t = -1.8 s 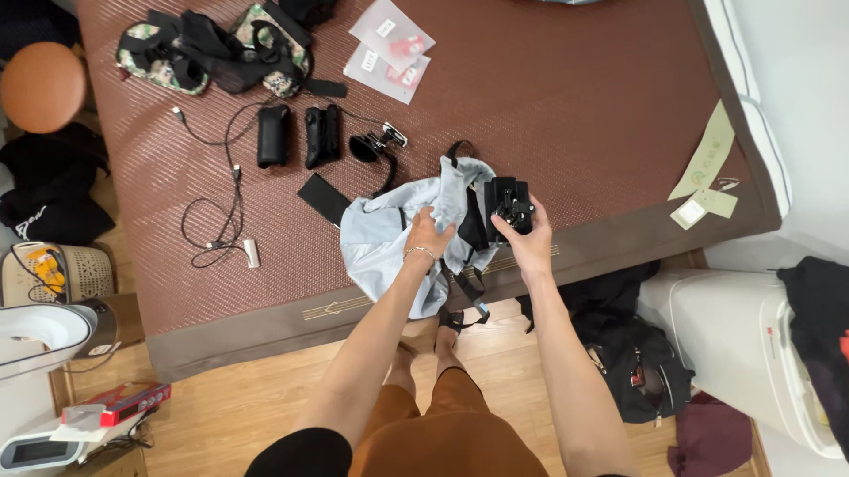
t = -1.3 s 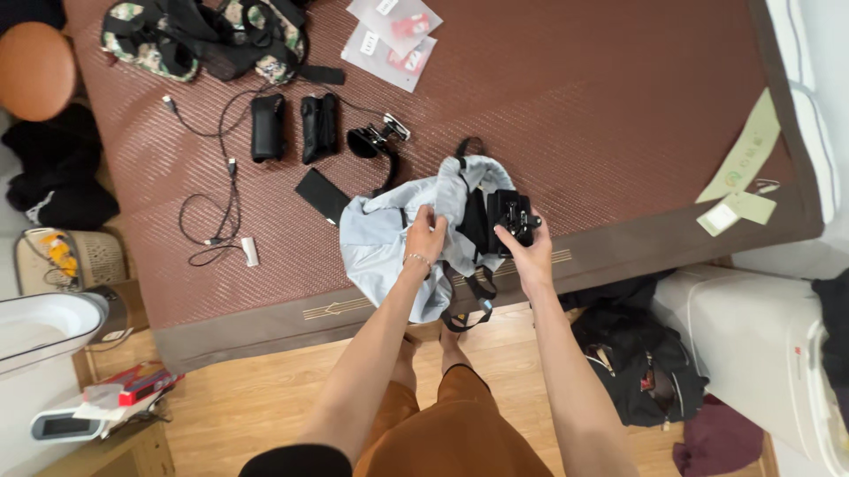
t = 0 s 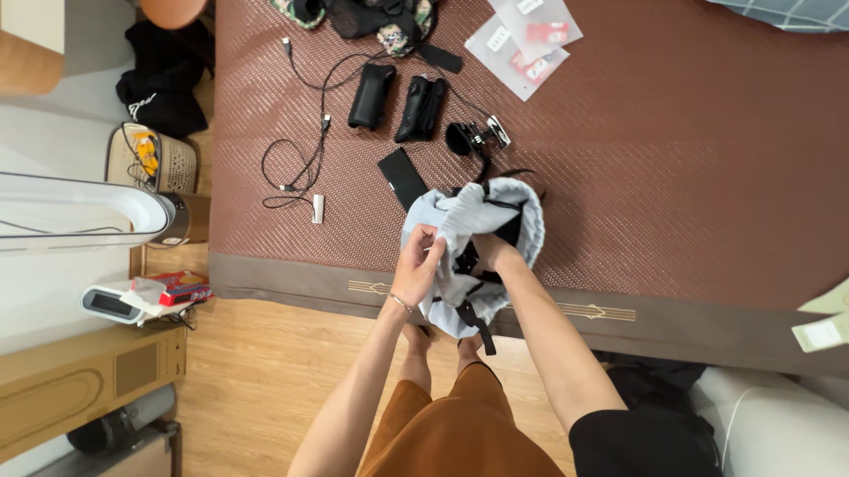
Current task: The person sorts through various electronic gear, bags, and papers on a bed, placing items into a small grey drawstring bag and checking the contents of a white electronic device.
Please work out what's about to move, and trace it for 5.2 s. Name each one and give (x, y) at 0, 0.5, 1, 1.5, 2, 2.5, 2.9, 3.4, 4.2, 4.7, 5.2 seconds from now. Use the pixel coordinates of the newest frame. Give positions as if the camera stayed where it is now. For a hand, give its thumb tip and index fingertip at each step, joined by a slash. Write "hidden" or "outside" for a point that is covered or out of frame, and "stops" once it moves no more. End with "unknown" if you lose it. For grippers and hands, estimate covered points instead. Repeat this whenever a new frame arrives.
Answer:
light grey drawstring bag: (467, 252) (459, 249) (463, 249) (461, 250) (448, 250) stops
black wrist strap with camera mount: (468, 142) (468, 142) (468, 142) (468, 142) (468, 142) (466, 135) (484, 67) (300, 102) (102, 290) (122, 249) (107, 247)
small white camera with cable: (497, 131) (497, 131) (497, 131) (497, 131) (492, 123) (512, 118) (540, 90) (380, 69) (157, 222) (168, 236) (162, 237)
left hand: (442, 240)/(441, 240) (450, 245)/(447, 245) (493, 241)/(484, 242) (459, 228)/(453, 213) (402, 229)/(387, 201) (392, 236)/(377, 211) (388, 240)/(371, 211) (325, 233)/(303, 206) (135, 229)/(110, 203) (165, 231)/(206, 227) (188, 231)/(192, 211)
right hand: (478, 277)/(474, 241) (483, 260)/(490, 232) (543, 233)/(541, 224) (508, 172)/(505, 167) (496, 144)/(504, 112) (513, 128)/(527, 120) (542, 83)/(549, 86) (385, 86)/(395, 72) (191, 234)/(185, 211) (191, 259)/(169, 250) (173, 249)/(152, 237)

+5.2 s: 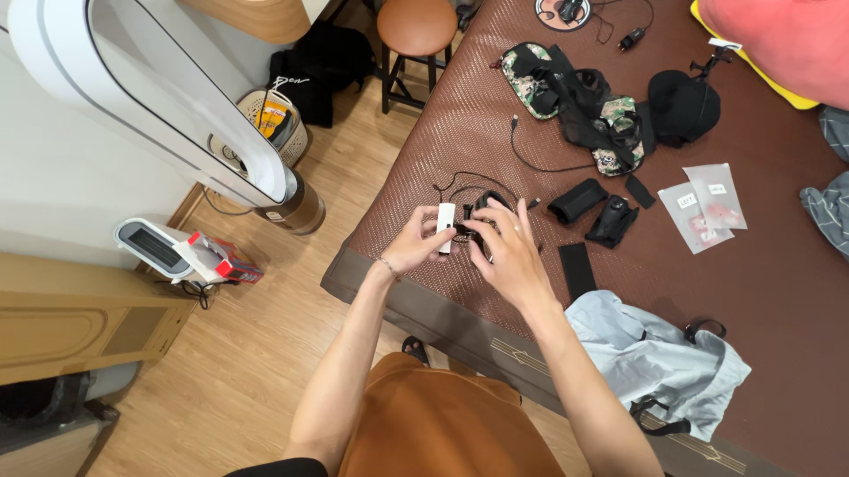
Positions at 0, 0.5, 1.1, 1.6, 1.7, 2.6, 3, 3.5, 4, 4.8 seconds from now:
black wrist strap with camera mount: (486, 223) (479, 259) (464, 265) (470, 275) (470, 280) (481, 282) (481, 282) (487, 272) (493, 268) (469, 283)
small white camera with cable: (444, 227) (457, 219) (469, 210) (478, 218) (480, 215) (485, 212) (492, 216) (492, 214) (498, 216) (474, 253)
left hand: (451, 231)/(440, 212) (462, 233)/(449, 215) (454, 220)/(457, 207) (461, 226)/(465, 213) (463, 224)/(466, 214) (469, 224)/(470, 212) (473, 225)/(475, 213) (476, 222)/(477, 209) (480, 221)/(480, 208) (456, 258)/(457, 251)
right hand: (471, 245)/(469, 227) (466, 234)/(466, 220) (471, 223)/(479, 214) (479, 234)/(484, 217) (479, 230)/(486, 213) (488, 227)/(490, 213) (488, 231)/(501, 233) (491, 234)/(514, 230) (495, 233)/(511, 220) (471, 270)/(484, 261)

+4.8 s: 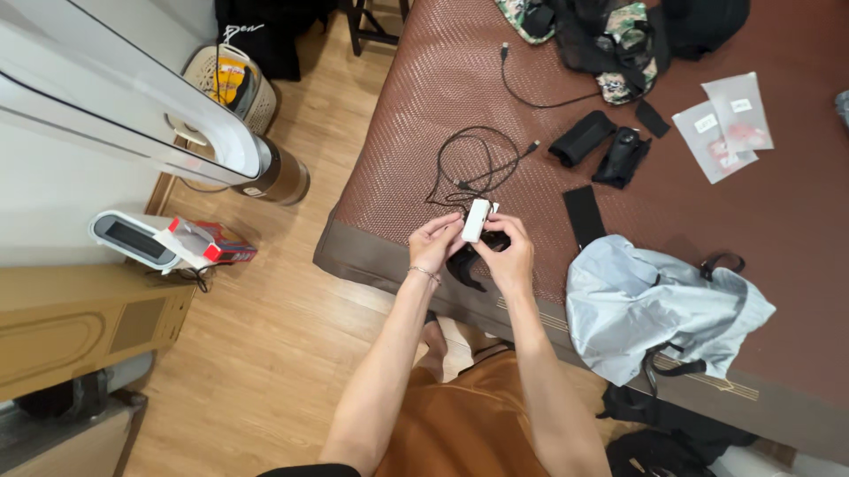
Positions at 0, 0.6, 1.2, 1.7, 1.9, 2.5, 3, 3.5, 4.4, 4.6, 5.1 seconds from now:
small white camera with cable: (475, 220) (470, 231) (453, 236) (448, 230) (449, 231) (454, 236) (454, 237) (453, 240) stops
left hand: (456, 224)/(457, 216) (477, 247)/(456, 230) (457, 249)/(449, 236) (449, 242)/(446, 232) (450, 241)/(446, 233) (455, 247)/(451, 238) (448, 245)/(447, 239) (451, 253)/(447, 245) stops
right hand: (474, 240)/(487, 228) (481, 243)/(480, 234) (461, 246)/(463, 236) (456, 241)/(461, 228) (458, 239)/(458, 232) (460, 243)/(466, 239) (459, 246)/(464, 239) (456, 250)/(464, 246) stops

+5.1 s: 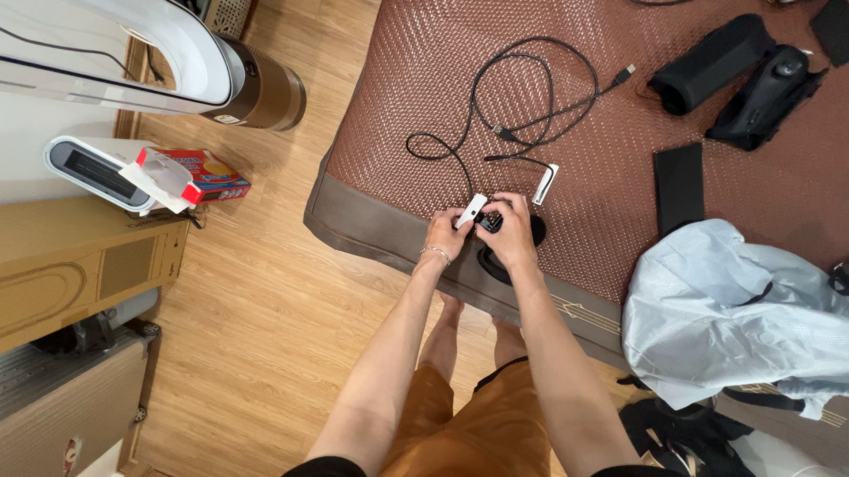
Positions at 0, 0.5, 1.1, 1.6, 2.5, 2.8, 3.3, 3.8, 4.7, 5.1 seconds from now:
black wrist strap with camera mount: (501, 248) (500, 247) (499, 245) (489, 254) (562, 264) (625, 301) (815, 403) outside outside outside
small white camera with cable: (471, 211) (468, 206) (457, 199) (452, 195) (461, 236) stops
left hand: (471, 223)/(464, 213) (469, 219)/(462, 206) (458, 214)/(449, 200) (450, 211)/(440, 192) (522, 248)/(513, 211) (595, 292)/(593, 266) (725, 350)/(725, 326) outside outside outside
right hand: (479, 229)/(488, 215) (481, 228)/(492, 207) (514, 236)/(515, 209) (518, 249)/(518, 241) (628, 275)/(627, 263) (724, 327)/(732, 310) outside unknown

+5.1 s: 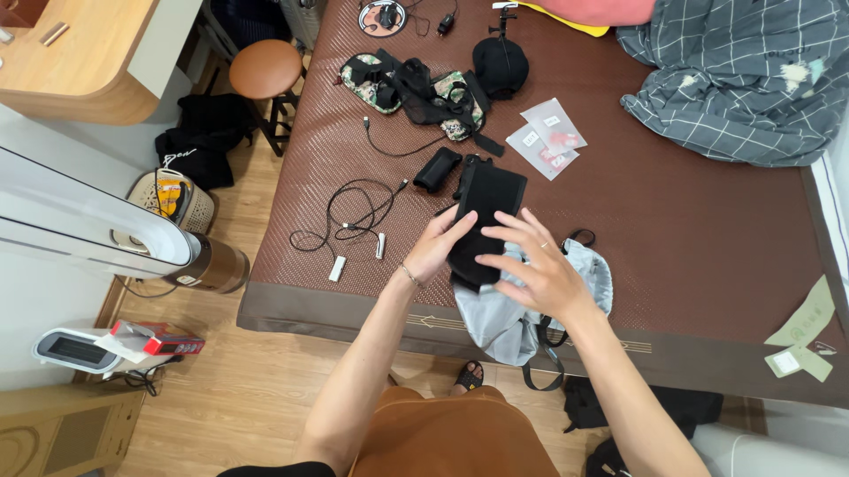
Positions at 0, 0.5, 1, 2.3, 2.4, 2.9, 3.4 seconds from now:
black wrist strap with camera mount: (486, 221) (494, 208) (504, 219) (509, 226) (509, 227) (499, 241) (461, 266)
left hand: (471, 215)/(485, 208) (476, 228)/(495, 216) (487, 253)/(500, 238) (492, 256)/(486, 262) (490, 251)/(485, 262) (457, 231)/(476, 214) (442, 245)/(463, 233)
right hand: (494, 289)/(481, 263) (514, 231)/(513, 230) (528, 213)/(516, 201) (526, 216)/(518, 216) (527, 218)/(522, 220) (486, 250)/(500, 247) (460, 288)/(463, 274)

